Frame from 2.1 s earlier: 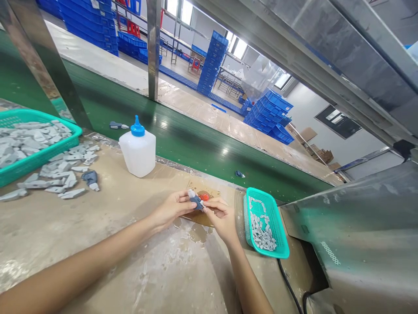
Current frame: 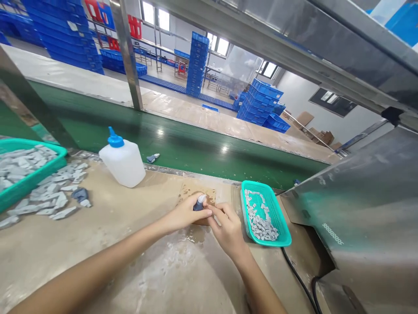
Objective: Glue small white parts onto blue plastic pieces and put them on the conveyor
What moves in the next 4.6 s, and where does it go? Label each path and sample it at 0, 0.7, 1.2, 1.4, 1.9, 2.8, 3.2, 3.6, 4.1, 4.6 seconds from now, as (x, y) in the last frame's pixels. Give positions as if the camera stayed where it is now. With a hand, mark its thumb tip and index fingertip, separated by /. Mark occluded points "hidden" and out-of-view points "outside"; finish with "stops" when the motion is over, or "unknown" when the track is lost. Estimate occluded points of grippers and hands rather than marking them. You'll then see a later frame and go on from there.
blue plastic piece with white tip: (199, 203) (184, 204) (183, 192) (187, 193) (191, 193) (195, 195) (196, 197) (188, 194) (169, 170) (170, 155)
small white plastic part: (240, 203) (218, 200) (202, 197) (201, 197) (201, 197) (198, 197) (194, 197) hidden hidden hidden
left hand: (215, 212)/(206, 208) (195, 217)/(192, 210) (190, 196)/(192, 192) (191, 196)/(193, 189) (189, 193)/(189, 188) (193, 200)/(193, 194) (194, 201)/(194, 195) (194, 197)/(193, 194) (181, 172)/(181, 160) (207, 164)/(212, 154)
right hand: (212, 212)/(202, 204) (200, 219)/(186, 216) (206, 198)/(200, 201) (205, 198)/(199, 200) (206, 199)/(198, 200) (202, 198)/(197, 197) (199, 203)/(192, 199) (194, 210)/(187, 197) (254, 208)/(249, 200) (259, 208)/(254, 206)

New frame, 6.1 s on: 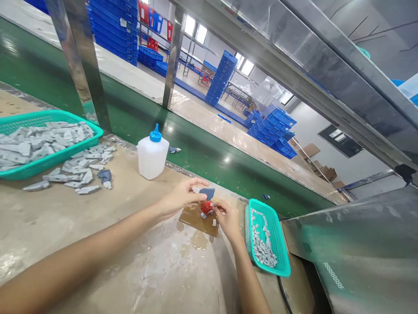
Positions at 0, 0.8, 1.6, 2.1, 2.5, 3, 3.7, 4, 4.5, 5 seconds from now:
blue plastic piece with white tip: (205, 193) (200, 187) (204, 199) (207, 198) (168, 162) (132, 130) stops
blue plastic piece with white tip: (266, 197) (266, 197) (266, 197) (266, 197) (266, 197) (248, 201) (214, 209) (210, 206) (203, 198) (194, 186)
small white plastic part: hidden hidden hidden hidden hidden hidden (223, 214) (219, 215) (214, 209) (210, 205)
left hand: (209, 197)/(209, 186) (205, 193)/(204, 185) (208, 205)/(207, 199) (208, 199)/(207, 193) (196, 168)/(202, 157) (224, 181)/(228, 179) (228, 210)/(221, 212) (224, 214)/(220, 210) (219, 211)/(216, 204) (197, 189)/(198, 183)
right hand: (215, 207)/(210, 206) (215, 208)/(207, 209) (211, 207)/(206, 204) (215, 212)/(210, 200) (262, 246)/(255, 232) (262, 239)/(257, 235) (229, 220)/(222, 213) (222, 217)/(216, 214) (219, 213)/(212, 212) (215, 207)/(208, 209)

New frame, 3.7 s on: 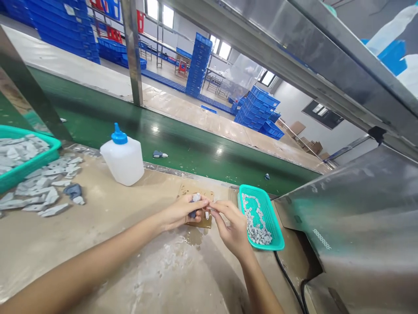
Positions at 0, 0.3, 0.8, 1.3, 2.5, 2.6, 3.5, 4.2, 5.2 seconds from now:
blue plastic piece with white tip: (195, 205) (190, 203) (182, 195) (169, 185) (188, 194) (189, 193) (192, 158) (212, 174) (212, 174)
white glue bottle with blue nozzle: (123, 159) (123, 159) (123, 159) (123, 159) (123, 159) (123, 159) (123, 159) (159, 184) (166, 182)
small white plastic part: (208, 208) (203, 210) (201, 204) (200, 200) (199, 197) (199, 195) hidden hidden hidden
left hand: (213, 203)/(208, 206) (209, 207)/(206, 203) (205, 205)/(202, 199) (180, 187)/(181, 181) (198, 196)/(198, 190) (198, 196)/(198, 189) (185, 165)/(188, 154) (150, 193)/(155, 174) (155, 186)/(169, 173)
right hand: (215, 212)/(206, 207) (208, 211)/(200, 209) (205, 207)/(197, 208) (204, 201)/(198, 204) (202, 200)/(197, 197) (202, 201)/(196, 197) (264, 219)/(260, 213) (264, 223)/(258, 220) (254, 227)/(248, 219)

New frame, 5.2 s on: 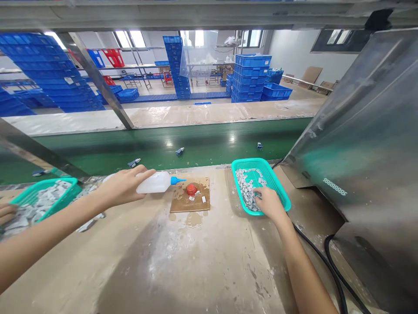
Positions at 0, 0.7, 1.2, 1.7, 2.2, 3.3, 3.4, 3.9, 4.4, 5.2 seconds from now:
blue plastic piece with white tip: (180, 151) (180, 151) (165, 162) (147, 175) (109, 202) (131, 184) (134, 185) (140, 186) (121, 187) (125, 185)
white glue bottle with blue nozzle: (154, 182) (105, 177) stops
small white plastic part: hidden hidden (257, 182) (213, 187) (163, 205) (192, 188) (192, 188) (190, 186) (187, 186) (178, 186)
left hand: (142, 189)/(153, 175) (116, 187)/(72, 179) (159, 151)/(161, 148) (171, 179)/(168, 177) (166, 212)/(145, 210) (169, 187)/(164, 183) (168, 186)/(164, 185) (169, 186)/(173, 184) (163, 186)/(159, 185) (171, 190)/(170, 186)
right hand: (258, 197)/(251, 192) (262, 195)/(258, 195) (262, 187)/(257, 189) (212, 189)/(213, 187) (173, 206)/(156, 206) (196, 188)/(191, 191) (196, 187)/(191, 191) (195, 185)/(190, 189) (191, 186)/(187, 189) (182, 188)/(178, 187)

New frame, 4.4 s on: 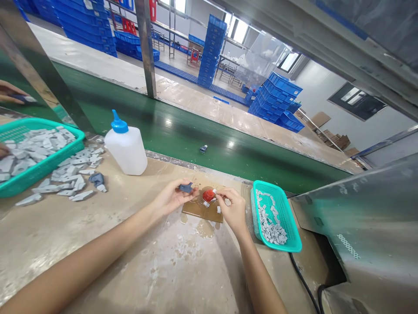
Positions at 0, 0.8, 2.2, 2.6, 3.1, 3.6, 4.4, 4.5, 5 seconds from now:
blue plastic piece with white tip: (187, 188) (202, 191) (253, 193) (204, 149) stops
blue plastic piece with white tip: (204, 148) (204, 148) (204, 148) (204, 148) hidden hidden (193, 221) (190, 215) (178, 191)
small white plastic part: hidden hidden hidden hidden hidden (271, 212) (240, 202) (236, 200) (213, 193)
left hand: (191, 183)/(188, 181) (204, 194)/(201, 187) (211, 173)/(215, 173) (197, 148)/(195, 144) (167, 125)/(159, 117) unknown
right hand: (219, 194)/(214, 195) (217, 197)/(213, 194) (208, 179)/(203, 178) (273, 219)/(269, 214) (269, 221)/(263, 222) (272, 217)/(265, 214) (217, 214)/(209, 216) (215, 213)/(208, 216) (218, 195)/(213, 197)

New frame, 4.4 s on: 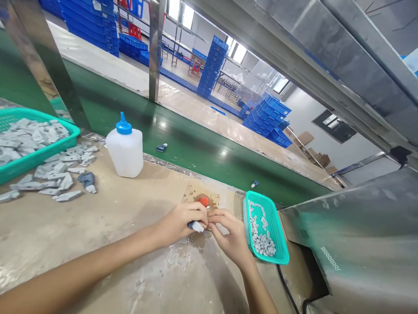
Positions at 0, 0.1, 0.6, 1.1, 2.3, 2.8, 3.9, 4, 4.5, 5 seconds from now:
blue plastic piece with white tip: (195, 226) (192, 220) (176, 194) (186, 198) (198, 196) hidden (176, 152) stops
blue plastic piece with white tip: (254, 184) (254, 184) (254, 184) (254, 184) (254, 184) (254, 184) (189, 214) (186, 212) (190, 209) (190, 198)
small white plastic part: (233, 211) (229, 210) (208, 201) (207, 199) hidden hidden hidden hidden hidden hidden
small white plastic part: hidden hidden hidden hidden hidden hidden hidden (209, 218) (212, 202) (207, 200)
left hand: (206, 224)/(208, 231) (207, 225)/(207, 231) (198, 191)/(196, 199) (200, 204)/(199, 200) (200, 200)/(200, 194) (188, 169)/(194, 161) (216, 218)/(208, 220) (212, 217)/(204, 217) (194, 211)/(203, 196) (195, 198)/(196, 189)
right hand: (212, 222)/(204, 223) (210, 221)/(203, 224) (213, 203)/(207, 205) (211, 203)/(205, 206) (213, 210)/(210, 199) (260, 234)/(254, 226) (216, 223)/(208, 220) (214, 224)/(208, 223) (216, 209)/(209, 209) (212, 204)/(206, 204)

